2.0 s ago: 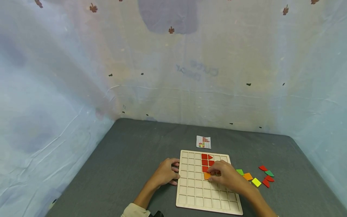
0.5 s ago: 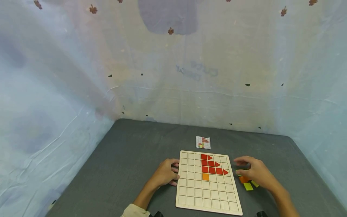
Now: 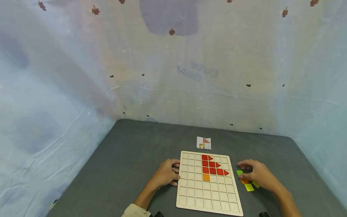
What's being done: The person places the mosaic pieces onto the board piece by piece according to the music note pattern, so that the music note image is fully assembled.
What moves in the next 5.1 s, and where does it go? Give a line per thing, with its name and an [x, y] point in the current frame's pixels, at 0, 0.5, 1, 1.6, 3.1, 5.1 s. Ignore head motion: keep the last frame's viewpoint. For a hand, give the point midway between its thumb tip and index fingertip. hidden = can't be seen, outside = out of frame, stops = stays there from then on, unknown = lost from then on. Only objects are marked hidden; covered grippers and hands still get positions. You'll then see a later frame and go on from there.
light green square tile: [240, 173] [240, 174] [238, 174] [238, 170] [220, 173] [207, 185]
right hand: [236, 172] [237, 175] [238, 175] [237, 173] [218, 177] [207, 187]

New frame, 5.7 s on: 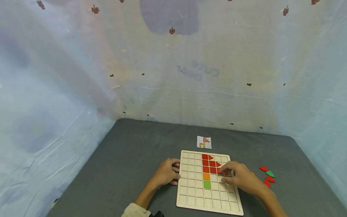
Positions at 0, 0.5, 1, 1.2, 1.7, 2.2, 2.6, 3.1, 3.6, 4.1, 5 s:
orange square tile: [251, 176] [251, 176] [251, 176] [251, 176] [251, 173] [252, 173] [251, 173] [243, 171] [230, 175] [218, 181] [209, 191]
right hand: [218, 178] [234, 170] [244, 171] [246, 173] [247, 172] [250, 174] [250, 175] [241, 173] [227, 178] [215, 184] [206, 194]

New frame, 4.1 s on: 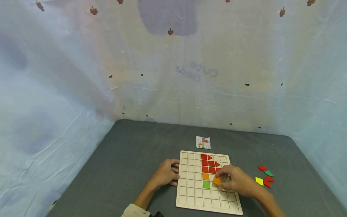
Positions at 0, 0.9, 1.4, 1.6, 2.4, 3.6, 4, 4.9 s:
orange square tile: [217, 181] [208, 191] stops
right hand: [215, 184] [206, 193] [206, 196] [205, 196] [214, 183] [247, 165] [256, 166] [259, 170]

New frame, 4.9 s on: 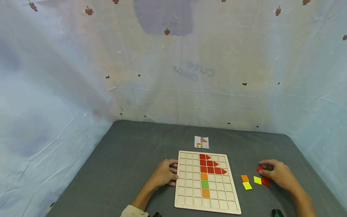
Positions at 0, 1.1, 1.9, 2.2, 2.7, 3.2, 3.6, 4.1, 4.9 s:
red quarter-circle tile: [261, 169] [255, 167] [236, 168] [230, 172] [221, 179] [214, 186] [209, 192] [207, 198] [206, 202]
right hand: [258, 169] [253, 168] [233, 170] [226, 173] [217, 181] [210, 188] [205, 193] [202, 201] [202, 203]

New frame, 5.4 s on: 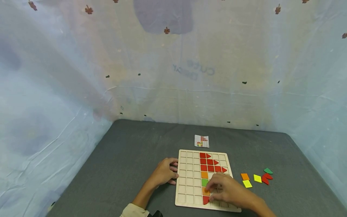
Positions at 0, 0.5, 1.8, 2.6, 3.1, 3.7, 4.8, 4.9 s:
yellow square tile: [247, 184] [247, 184] [247, 184] [247, 186] [246, 185] [233, 182] [205, 189] [203, 190]
right hand: [205, 196] [218, 188] [244, 186] [245, 189] [245, 187] [231, 186] [203, 192] [202, 193]

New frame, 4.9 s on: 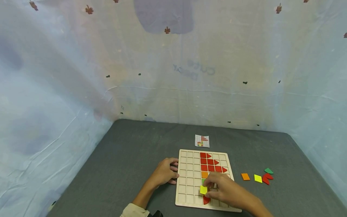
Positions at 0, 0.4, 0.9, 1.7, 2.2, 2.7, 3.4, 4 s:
yellow square tile: [203, 190] [199, 194] [199, 199] stops
right hand: [202, 193] [197, 197] [196, 203] [198, 199] [212, 190] [230, 182] [247, 177] [255, 179]

